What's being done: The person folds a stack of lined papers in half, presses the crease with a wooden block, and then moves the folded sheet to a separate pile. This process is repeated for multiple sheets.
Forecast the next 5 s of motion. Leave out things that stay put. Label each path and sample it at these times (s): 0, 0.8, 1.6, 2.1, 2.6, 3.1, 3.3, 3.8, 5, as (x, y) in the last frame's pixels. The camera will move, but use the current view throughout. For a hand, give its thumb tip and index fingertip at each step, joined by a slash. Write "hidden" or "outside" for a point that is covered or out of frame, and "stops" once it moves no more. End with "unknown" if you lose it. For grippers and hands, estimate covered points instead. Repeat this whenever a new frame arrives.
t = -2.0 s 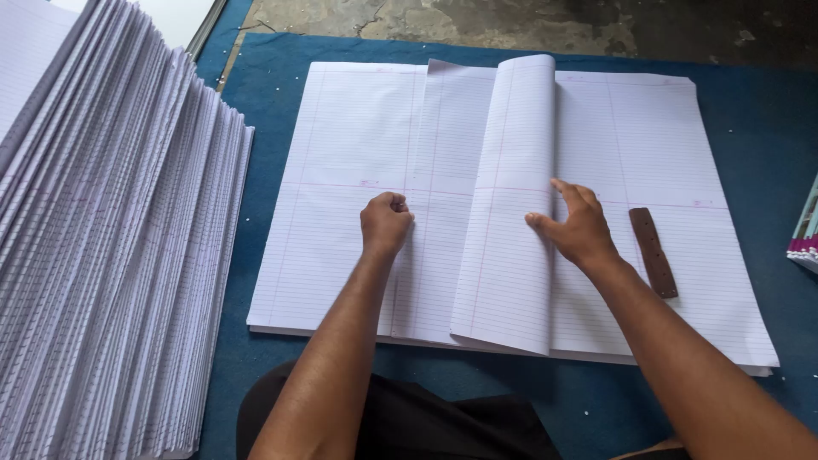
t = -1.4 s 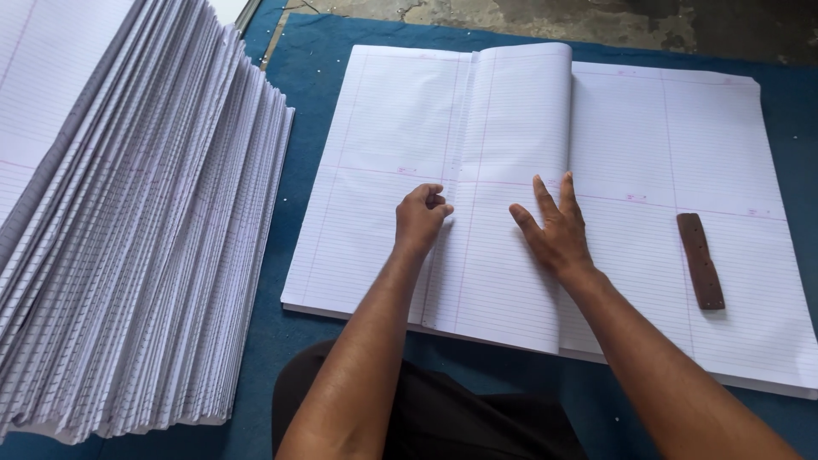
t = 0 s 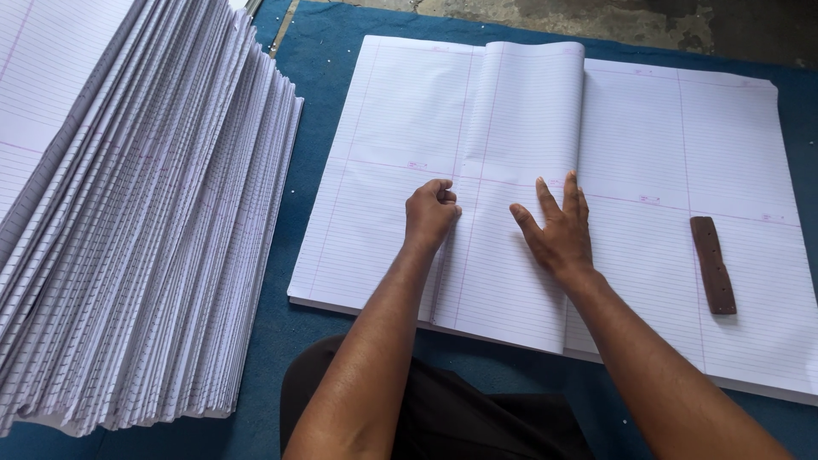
dark wooden block: (713, 264) (713, 264) (706, 260) (701, 258) (589, 191) (560, 219) (563, 209) (564, 150) (578, 46)
folded bundle of lined paper: (514, 195) (515, 197) (511, 194) (511, 195) (509, 193) (509, 191) (507, 188) (506, 186) (508, 178)
left hand: (457, 208)/(450, 185) (449, 207)/(449, 187) (471, 204)/(475, 203) (485, 234)/(473, 193) (483, 235)/(465, 178) (479, 232)/(469, 188) (474, 231)/(469, 184) (485, 200)/(469, 168) (472, 205)/(465, 191)
right hand: (512, 209)/(541, 183) (499, 220)/(538, 185) (630, 222)/(647, 197) (679, 266)/(697, 262) (589, 201)/(580, 186) (561, 235)/(546, 209) (559, 228)/(549, 201) (560, 173)/(557, 145) (574, 71)/(586, 47)

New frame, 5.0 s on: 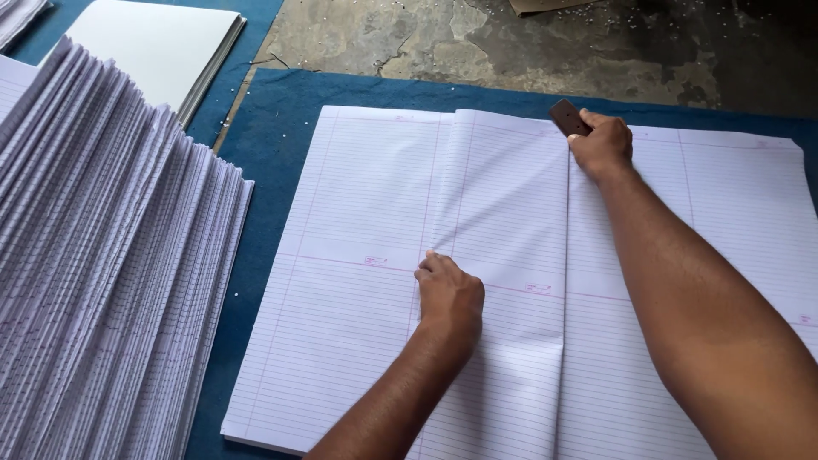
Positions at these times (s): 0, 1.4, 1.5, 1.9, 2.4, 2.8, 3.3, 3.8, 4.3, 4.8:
dark wooden block: (574, 123) (578, 307) (578, 322) (582, 371) (575, 435) outside outside outside outside outside
folded bundle of lined paper: (498, 281) (501, 296) stops
left hand: (455, 316)/(446, 296) (462, 324)/(468, 301) (462, 327)/(467, 310) (490, 383)/(469, 320) (494, 388)/(473, 300) (493, 383)/(475, 305) (490, 385)/(473, 312) (489, 388)/(473, 313) (486, 386)/(472, 324) (488, 389)/(473, 325)
right hand: (571, 140)/(583, 111) (569, 296)/(559, 262) (567, 308)/(558, 274) (568, 347)/(554, 312) (574, 404)/(544, 373) outside/(543, 438) outside (623, 449)/(592, 407) outside outside

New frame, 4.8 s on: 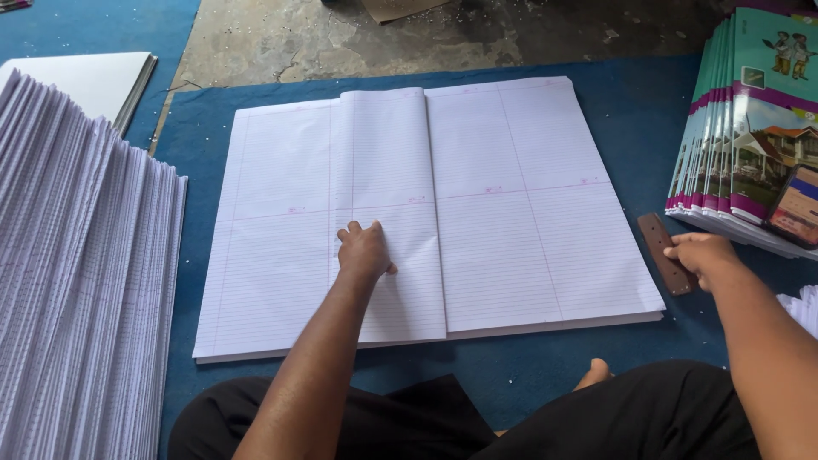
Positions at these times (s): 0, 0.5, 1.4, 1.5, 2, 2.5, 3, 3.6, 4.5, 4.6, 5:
folded bundle of lined paper: (390, 212) (389, 212) (389, 207) (394, 197) (433, 184) (394, 213) (377, 215) (245, 198) outside outside outside
left hand: (393, 275)/(377, 236) (400, 261)/(391, 247) (414, 212)/(413, 214) (421, 196)/(418, 202) (402, 161)/(406, 153) (358, 231)/(364, 232) (351, 243)/(332, 227) (205, 211)/(207, 192) outside outside outside
right hand: (666, 251)/(667, 242) (647, 229)/(654, 224) (495, 222)/(499, 215) (479, 222)/(486, 216) (477, 209)/(473, 230) (442, 251)/(448, 249) (410, 255)/(425, 240) (284, 240)/(299, 223) outside outside outside

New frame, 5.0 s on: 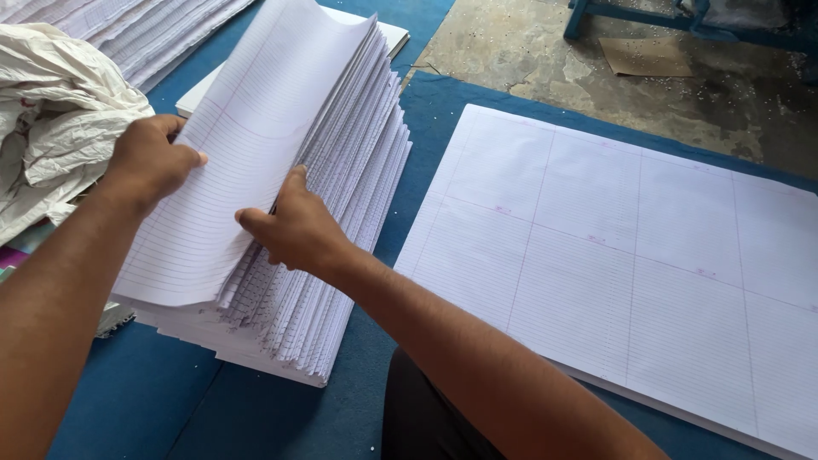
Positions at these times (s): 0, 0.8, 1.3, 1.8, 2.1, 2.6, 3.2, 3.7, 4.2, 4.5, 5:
left hand: (202, 158)/(197, 139) (245, 143)/(240, 102) (488, 156)/(493, 142) (606, 269)/(603, 250) (644, 320)/(640, 302) (700, 358)/(699, 351) (720, 368)/(718, 359) (721, 368)/(722, 356) (752, 373)/(748, 354) (812, 384)/(796, 356) (801, 318)/(769, 322)
right hand: (246, 214)/(306, 177) (313, 201)/(356, 165) (512, 244)/(527, 200) (673, 314)/(676, 294) (765, 357)/(772, 342) outside outside outside outside outside outside

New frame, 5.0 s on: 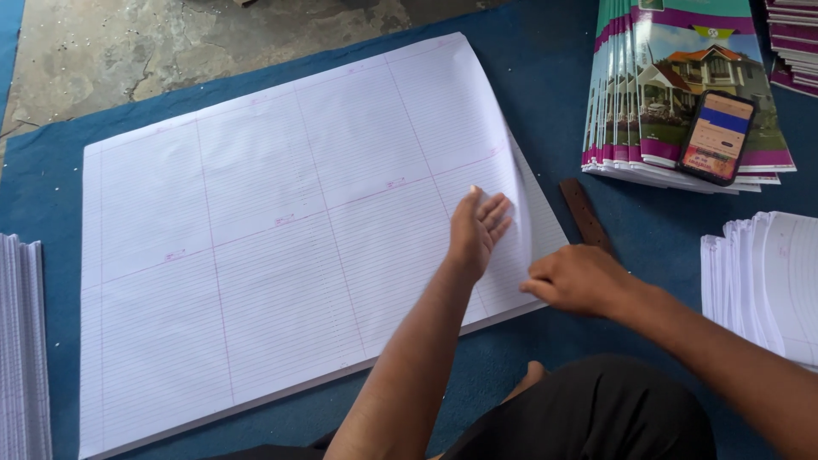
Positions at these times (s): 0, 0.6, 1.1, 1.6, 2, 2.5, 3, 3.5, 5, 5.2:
left hand: (475, 190)/(476, 196) (424, 163)/(447, 166) (437, 144)/(452, 153) (478, 150)/(453, 152) (476, 157)/(438, 143) (484, 157)/(471, 155) (482, 162)/(465, 154) (481, 159)/(479, 160) (475, 155)/(438, 142) (472, 154)/(462, 148)
right hand: (526, 287)/(553, 297) (553, 301)/(576, 300) (553, 298)/(578, 300) (554, 301)/(578, 303) (552, 301)/(577, 302) (551, 301)/(574, 302) (552, 302)/(576, 303) (551, 302)/(574, 303) (539, 182)/(540, 192) (540, 184)/(547, 192)

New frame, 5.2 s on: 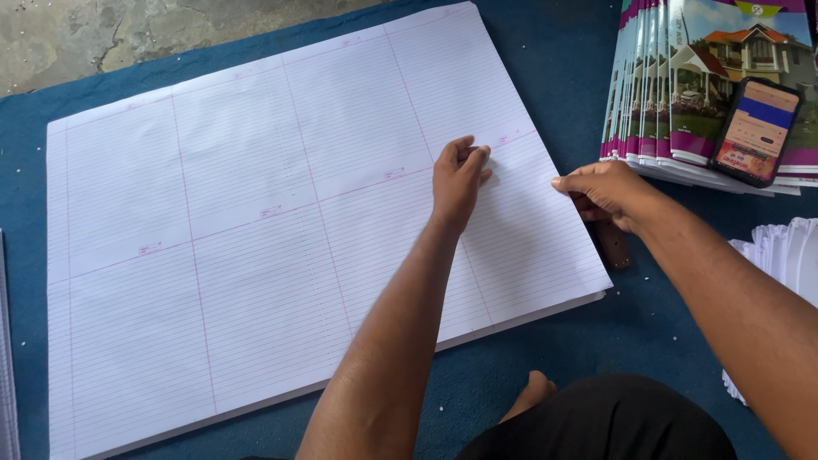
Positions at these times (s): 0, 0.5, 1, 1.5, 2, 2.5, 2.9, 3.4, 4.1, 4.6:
bundle of large lined sheets: (317, 211) (310, 217) (331, 235) (280, 225) (213, 240) (194, 242) (190, 244) (196, 241) stops
left hand: (483, 146)/(472, 138) (494, 144)/(487, 169) (348, 205)/(350, 213) (227, 264)/(224, 264) (121, 290)/(120, 285) (83, 299)/(78, 300) (77, 301)/(68, 302) (80, 297)/(75, 297) (88, 299)/(86, 300) (228, 259)/(236, 246)
right hand: (554, 181)/(560, 189) (491, 173)/(503, 180) (371, 226)/(395, 228) (358, 238)/(381, 184) (304, 250)/(318, 189) (282, 258)/(297, 197) (274, 242)/(291, 194) (282, 226)/(300, 180) (275, 236)/(294, 183) (278, 239)/(293, 182)

